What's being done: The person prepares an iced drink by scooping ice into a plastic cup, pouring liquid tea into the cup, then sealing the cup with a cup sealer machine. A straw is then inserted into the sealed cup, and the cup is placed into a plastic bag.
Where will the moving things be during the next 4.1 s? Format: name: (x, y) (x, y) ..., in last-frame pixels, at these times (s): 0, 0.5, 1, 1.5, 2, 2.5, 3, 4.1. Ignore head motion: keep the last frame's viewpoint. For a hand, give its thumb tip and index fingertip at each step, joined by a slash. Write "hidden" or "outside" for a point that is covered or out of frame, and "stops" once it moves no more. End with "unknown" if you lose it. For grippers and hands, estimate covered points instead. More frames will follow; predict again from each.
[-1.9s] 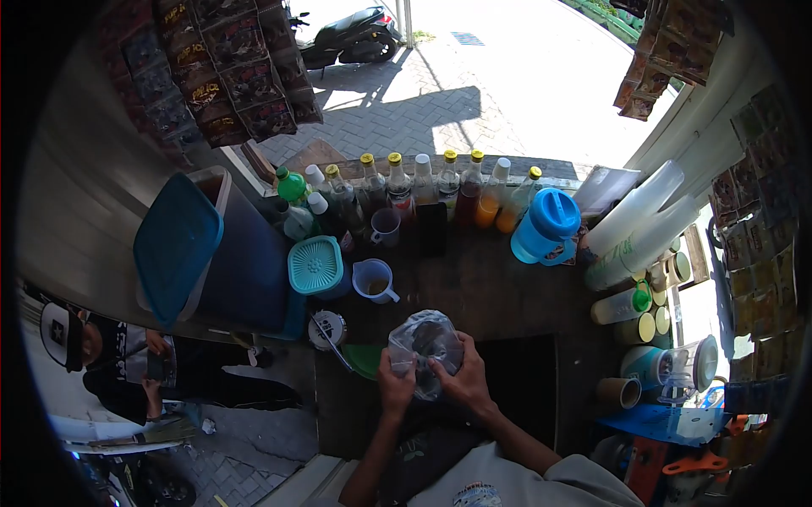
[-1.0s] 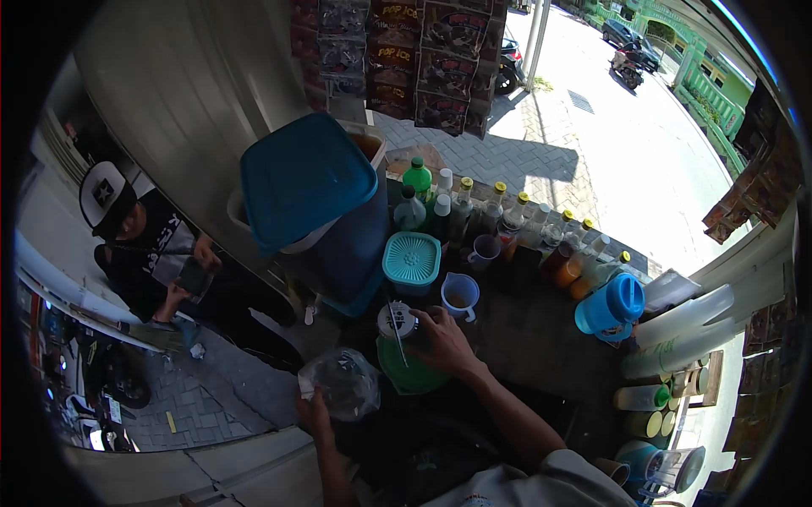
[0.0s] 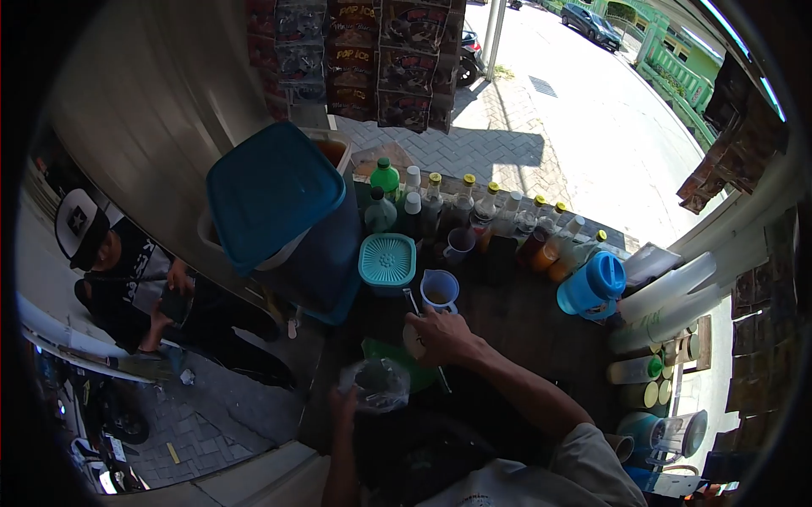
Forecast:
clear plastic bag: (377, 384) (457, 340) (464, 337) (476, 340) (497, 338) (472, 335) (491, 339) (498, 336)
sealed plastic cup of iced tea: (417, 337) (486, 331) (483, 333) (487, 337) stops
wrapped drinking straw: (428, 341) (494, 332) (490, 337) (493, 338) (489, 339) (493, 338) (554, 310) hidden
left hand: (355, 389)/(347, 385) (457, 337)/(454, 328) (469, 340)/(463, 332) (452, 342)/(445, 338) (488, 344)/(463, 336) (469, 339)/(454, 339) (461, 336)/(460, 336) (471, 326)/(472, 326)
right hand: (424, 360)/(411, 321) (476, 344)/(486, 310) (474, 345)/(487, 316) (501, 341)/(520, 318) (526, 332)/(524, 332) (496, 311)/(507, 316) (548, 296)/(544, 301) (519, 338)/(540, 324)

